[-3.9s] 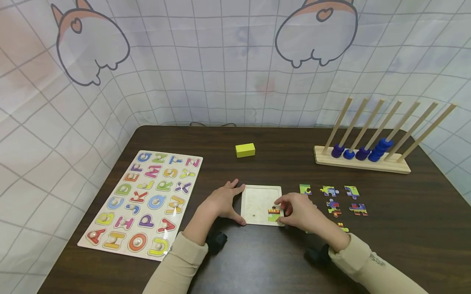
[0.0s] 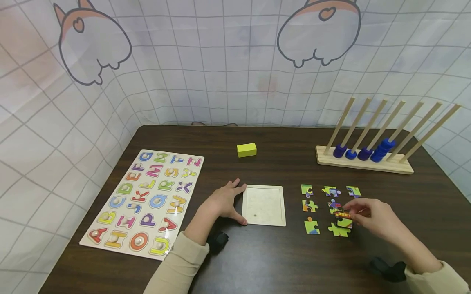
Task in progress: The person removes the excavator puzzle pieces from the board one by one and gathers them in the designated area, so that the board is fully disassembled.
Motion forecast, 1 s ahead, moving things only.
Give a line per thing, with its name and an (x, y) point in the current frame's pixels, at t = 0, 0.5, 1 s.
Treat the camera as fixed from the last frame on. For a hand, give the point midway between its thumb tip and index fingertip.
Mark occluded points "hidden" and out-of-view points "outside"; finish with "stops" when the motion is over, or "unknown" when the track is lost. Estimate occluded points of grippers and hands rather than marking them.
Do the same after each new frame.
green and orange jigsaw piece: (344, 220) (362, 227) (368, 228)
right hand: (341, 211) (358, 217) (363, 218)

